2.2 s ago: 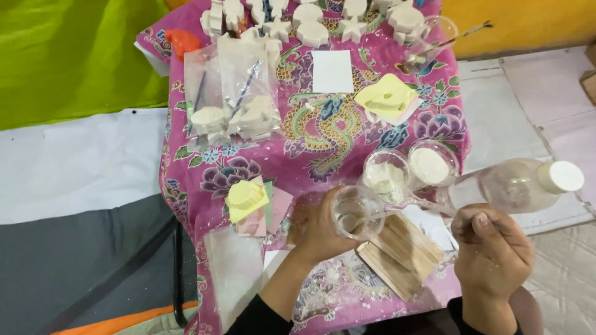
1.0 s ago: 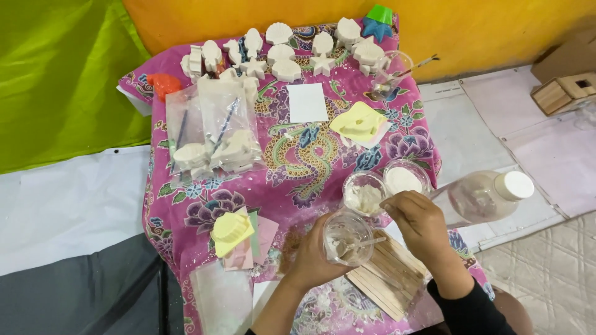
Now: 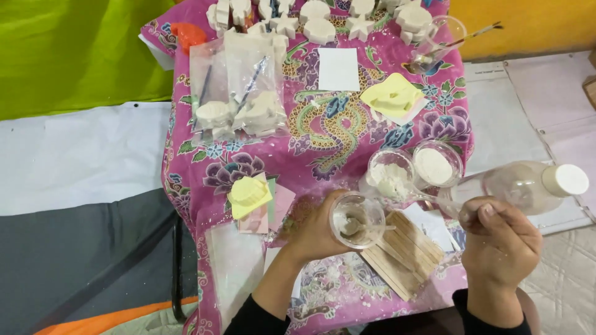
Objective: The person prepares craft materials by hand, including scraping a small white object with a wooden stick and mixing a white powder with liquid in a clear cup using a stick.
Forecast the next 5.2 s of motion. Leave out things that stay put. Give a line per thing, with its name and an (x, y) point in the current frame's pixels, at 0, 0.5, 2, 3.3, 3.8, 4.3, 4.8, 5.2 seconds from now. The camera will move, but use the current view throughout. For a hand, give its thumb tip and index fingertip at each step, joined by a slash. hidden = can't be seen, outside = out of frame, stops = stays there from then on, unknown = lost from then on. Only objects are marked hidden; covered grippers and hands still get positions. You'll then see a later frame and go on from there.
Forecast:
clear plastic mixing cup: (357, 221) (354, 220) (359, 221) (357, 221) (357, 219) (355, 218) (359, 233) (345, 257)
clear plastic spoon: (430, 198) (390, 236) (397, 179) (409, 184) (429, 182) (387, 228) (405, 177) (411, 180)
wooden stirring stick: (375, 228) (367, 225) (377, 225) (375, 225) (374, 224) (366, 222) (375, 233) (358, 254)
left hand: (361, 250)/(351, 194) (359, 249)/(348, 192) (363, 250)/(351, 192) (360, 251)/(350, 192) (361, 249)/(348, 192) (361, 249)/(346, 189) (365, 261)/(347, 202) (357, 283)/(335, 221)
right hand: (489, 212)/(480, 204) (418, 259)/(412, 250) (415, 185)/(414, 182) (440, 186)/(428, 183) (473, 191)/(466, 187) (415, 248)/(406, 242) (419, 179)/(438, 156) (492, 235)/(512, 219)

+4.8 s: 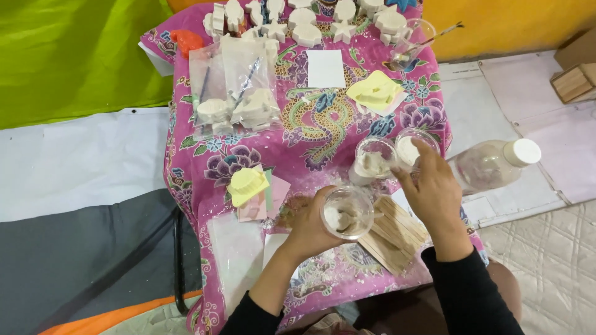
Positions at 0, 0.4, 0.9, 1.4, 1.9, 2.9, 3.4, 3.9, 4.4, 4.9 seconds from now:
clear plastic mixing cup: (347, 212) (334, 235) (326, 238) (323, 228) stops
clear plastic bottle: (486, 166) (486, 166) (474, 172) (481, 176) (440, 316) (405, 275) (394, 263) (385, 260) (394, 255) (393, 250)
white bottle cap: (524, 152) (524, 152) (517, 154) (524, 156) (474, 301) (395, 272) (380, 236) (285, 213) (275, 241) (283, 244)
wooden stirring stick: (363, 217) (348, 238) (338, 242) (341, 234) stops
left hand: (355, 242)/(337, 190) (348, 263)/(326, 208) (336, 271)/(300, 207) (303, 326)/(296, 287) (422, 311)/(460, 269) (384, 285)/(408, 252) (383, 261)/(375, 212) (286, 222)/(299, 199) (290, 253)/(292, 236) (297, 257)/(299, 237)
right hand: (399, 163)/(415, 144) (464, 208)/(480, 194) (439, 184)/(504, 170) (449, 184)/(506, 169) (450, 332)/(447, 230) unknown

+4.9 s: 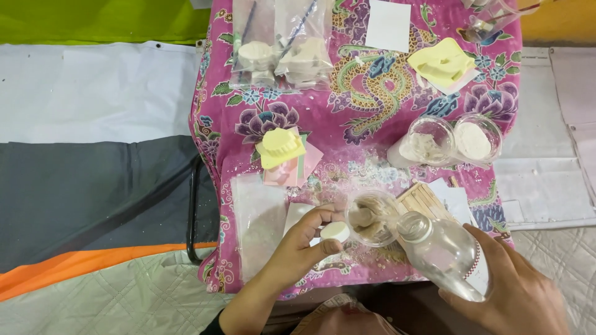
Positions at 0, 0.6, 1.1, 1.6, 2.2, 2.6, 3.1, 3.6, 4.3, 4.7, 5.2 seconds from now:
clear plastic bottle: (444, 254) (440, 253) (438, 253) (439, 253) (443, 252) (446, 273) (417, 297) (435, 330) outside (562, 172) (550, 172)
white bottle cap: (334, 233) (334, 234) (332, 234) (331, 234) (329, 231) (322, 227) (409, 298) outside outside outside outside
left hand: (342, 246)/(343, 222) (342, 247)/(343, 225) (340, 247)/(341, 224) (339, 247)/(340, 224) (337, 245)/(338, 223) (335, 241)/(327, 213) (415, 321)/(399, 265) outside/(445, 323) (385, 269)/(350, 180) (387, 272)/(353, 180) (388, 262)/(367, 191)
right hand: (450, 296)/(476, 228) (451, 294)/(473, 226) (450, 294)/(469, 225) (448, 295)/(470, 227) (438, 295)/(472, 229) (427, 305)/(467, 242) (404, 322)/(441, 267) outside/(439, 294) (568, 210)/outside (524, 171)/outside (500, 180)/(577, 174)

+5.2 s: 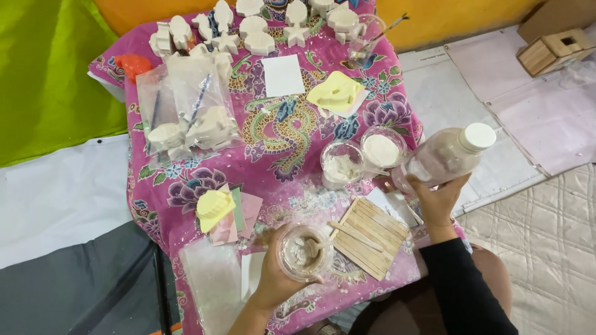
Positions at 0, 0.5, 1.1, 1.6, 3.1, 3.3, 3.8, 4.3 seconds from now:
clear plastic mixing cup: (304, 252) (301, 255) (303, 262) (304, 259) (292, 245) (292, 248) (290, 244) (290, 244)
clear plastic bottle: (442, 158) (437, 160) (437, 160) (437, 160) (446, 158) (446, 159) (453, 226) (390, 318)
white bottle cap: (479, 137) (476, 136) hidden hidden (487, 134) (487, 136) (498, 186) (387, 297)
wooden stirring stick: (322, 244) (317, 244) (309, 249) (305, 270) (302, 250) (301, 252) stops
left hand: (323, 285)/(292, 224) (317, 277)/(292, 229) (319, 278)/(292, 237) (318, 280)/(288, 235) (316, 272)/(263, 223) (309, 288)/(253, 235) outside/(301, 321) outside/(399, 309)
right hand: (408, 177)/(461, 154) (424, 237)/(435, 209) (309, 268)/(299, 264) (314, 284)/(301, 279) (412, 179)/(477, 156) (415, 170)/(472, 154) (447, 263)/(473, 201) (478, 302)/(497, 231)

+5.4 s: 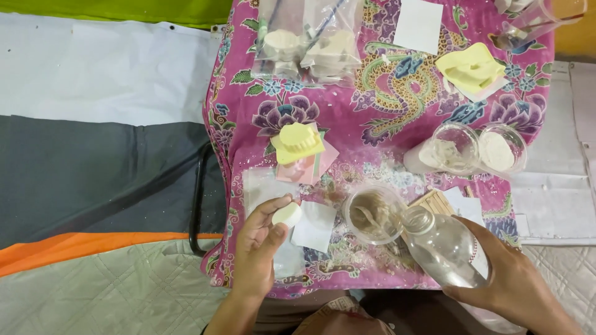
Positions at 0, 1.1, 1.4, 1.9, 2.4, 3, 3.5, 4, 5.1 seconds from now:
clear plastic bottle: (446, 248) (445, 248) (445, 248) (445, 248) (430, 259) (442, 304) (440, 287) outside (563, 186)
white bottle cap: (286, 216) (285, 213) (285, 213) (283, 214) (388, 235) (424, 284) (422, 261) outside outside
left hand: (287, 228)/(289, 199) (288, 226)/(287, 199) (288, 225)/(286, 199) (285, 226)/(286, 199) (391, 252)/(391, 214) outside/(450, 293) (461, 300)/(437, 279) outside (300, 240)/(290, 207)
right hand: (452, 293)/(463, 223) (457, 297)/(463, 221) (457, 298)/(464, 221) (455, 296)/(462, 221) (419, 295)/(450, 225) outside/(448, 266) (419, 308)/(472, 256) outside (526, 183)/outside

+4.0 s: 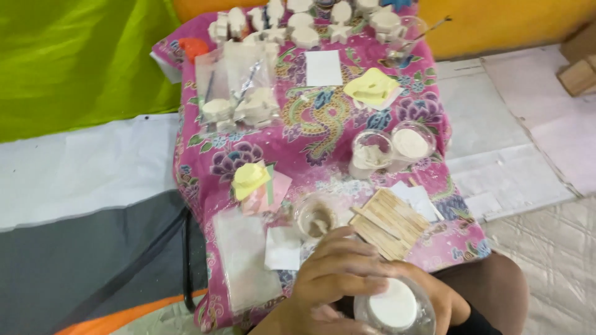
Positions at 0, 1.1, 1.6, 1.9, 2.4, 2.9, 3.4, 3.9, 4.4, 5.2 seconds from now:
clear plastic mixing cup: (318, 218) (318, 218) (318, 218) (318, 218) (326, 226) (326, 230) (328, 229) (328, 227) (326, 231) (328, 234)
clear plastic bottle: (399, 312) (471, 157) stops
white bottle cap: (392, 303) (506, 135) (513, 137) stops
wooden stirring stick: (322, 228) (322, 228) (322, 228) (322, 228) (325, 223) (328, 240) (334, 228) (328, 224) (320, 238) (327, 239)
left hand: (377, 333)/(380, 292) (271, 263)/(257, 235) (309, 261)/(274, 212) (330, 255)/(295, 190) (337, 250)/(317, 202) (335, 260)/(324, 210) (337, 260)/(324, 210) (337, 255)/(319, 206) (335, 260)/(322, 211) (333, 262)/(323, 212)
right hand: outside/(429, 302) (445, 163)/(508, 148) (473, 181)/(525, 162) (423, 237)/(438, 215) (337, 233)/(327, 224) (336, 250)/(328, 242) (333, 234)/(333, 235) (329, 231)/(325, 229) (331, 248)/(325, 244) (334, 255)/(322, 243)

